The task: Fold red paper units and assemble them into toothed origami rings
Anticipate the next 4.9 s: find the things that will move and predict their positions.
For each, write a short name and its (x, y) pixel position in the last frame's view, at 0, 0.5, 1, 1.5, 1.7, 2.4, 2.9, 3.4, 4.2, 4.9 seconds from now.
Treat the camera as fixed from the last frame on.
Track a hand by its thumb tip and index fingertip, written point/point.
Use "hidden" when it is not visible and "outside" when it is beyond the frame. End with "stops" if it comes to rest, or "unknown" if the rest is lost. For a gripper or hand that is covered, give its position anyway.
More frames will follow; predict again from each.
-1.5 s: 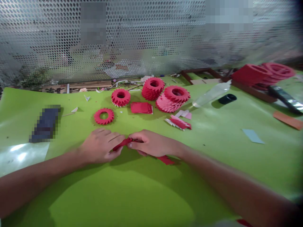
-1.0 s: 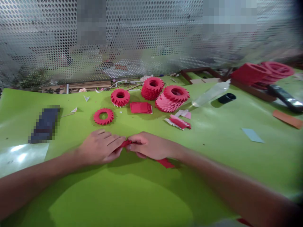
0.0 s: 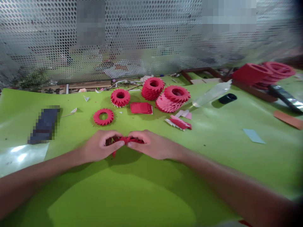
red toothed origami strip / ring: (125, 139) (121, 138) (122, 145) (123, 142) (122, 141) (122, 145) (123, 141) (122, 141) (124, 139) (124, 142)
left hand: (124, 142)/(122, 143) (120, 141)/(121, 136) (121, 148)/(123, 143) (121, 145)/(124, 138) (120, 145)/(124, 139) (119, 148)/(122, 143) (120, 145)/(123, 140) (120, 144)/(122, 139) (121, 142)/(122, 137) (123, 145)/(122, 139)
right hand: (126, 143)/(130, 147) (126, 137)/(130, 145) (126, 143)/(133, 151) (127, 140)/(133, 150) (127, 140)/(132, 149) (126, 143)/(132, 152) (125, 143)/(131, 150) (126, 142)/(135, 149) stops

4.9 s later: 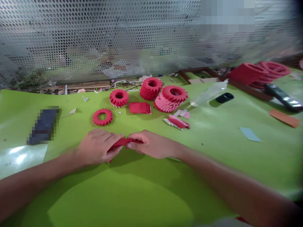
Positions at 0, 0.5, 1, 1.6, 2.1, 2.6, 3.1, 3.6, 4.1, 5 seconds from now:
red toothed origami strip / ring: (123, 142) (125, 144) (121, 134) (122, 141) (124, 142) (125, 143) (124, 139) (108, 124) (110, 127) (106, 138)
left hand: (122, 145)/(121, 139) (122, 147)/(124, 143) (121, 139)/(119, 132) (121, 143)/(123, 138) (122, 145)/(124, 140) (121, 146)/(124, 141) (121, 142)/(123, 136) (115, 126)/(113, 118) (110, 121)/(110, 123) (85, 111)/(87, 127)
right hand: (125, 145)/(134, 151) (123, 146)/(133, 154) (124, 138)/(127, 142) (124, 143)/(129, 148) (124, 144)/(130, 150) (124, 146)/(130, 152) (124, 142)/(132, 148) (124, 146)/(123, 135) (123, 140)/(119, 134) (120, 132)/(121, 127)

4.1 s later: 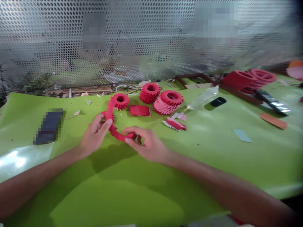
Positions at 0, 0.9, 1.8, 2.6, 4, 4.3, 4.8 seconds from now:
red toothed origami strip / ring: (112, 128) (108, 138) (113, 142) (118, 139) (118, 141) (119, 142) (121, 151)
left hand: (113, 122)/(112, 124) (90, 112)/(91, 128) (98, 116)/(109, 128) (117, 130)/(113, 123) (108, 125)/(110, 143) (113, 130)/(112, 146) (119, 148)/(117, 158)
right hand: (125, 140)/(121, 135) (121, 132)/(123, 128) (125, 132)/(125, 128) (128, 132)/(127, 128) (127, 136)/(124, 134) (126, 139)/(123, 137) (125, 153)/(123, 153)

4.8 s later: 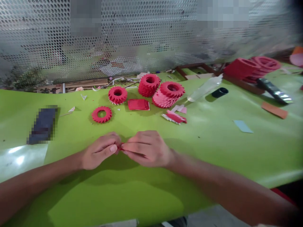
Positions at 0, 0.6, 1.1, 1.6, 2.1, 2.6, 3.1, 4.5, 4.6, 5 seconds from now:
red toothed origami strip / ring: (119, 148) (120, 148) (119, 147) (120, 148) (120, 144) (120, 144) (121, 138) (113, 135) stops
left hand: (118, 145)/(116, 154) (118, 143)/(118, 154) (118, 143)/(118, 154) (119, 143)/(118, 154) (119, 137)/(119, 150) (120, 139)/(120, 151) (120, 128)/(119, 144) (110, 118)/(107, 136) stops
right hand: (124, 150)/(122, 149) (123, 150)/(122, 149) (123, 150)/(122, 148) (124, 149)/(123, 148) (124, 145)/(123, 143) (126, 144)/(123, 143) (125, 138)/(122, 133) unknown

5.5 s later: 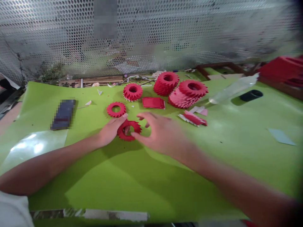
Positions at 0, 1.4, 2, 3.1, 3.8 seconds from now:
left hand: (128, 113)/(126, 131) (127, 128)/(130, 122) (127, 128)/(129, 121) (128, 129)/(129, 125) (129, 129)/(131, 125)
right hand: (134, 132)/(139, 116) (137, 126)/(136, 121) (136, 128)/(136, 125) (135, 128)/(136, 121) (136, 124)/(137, 131)

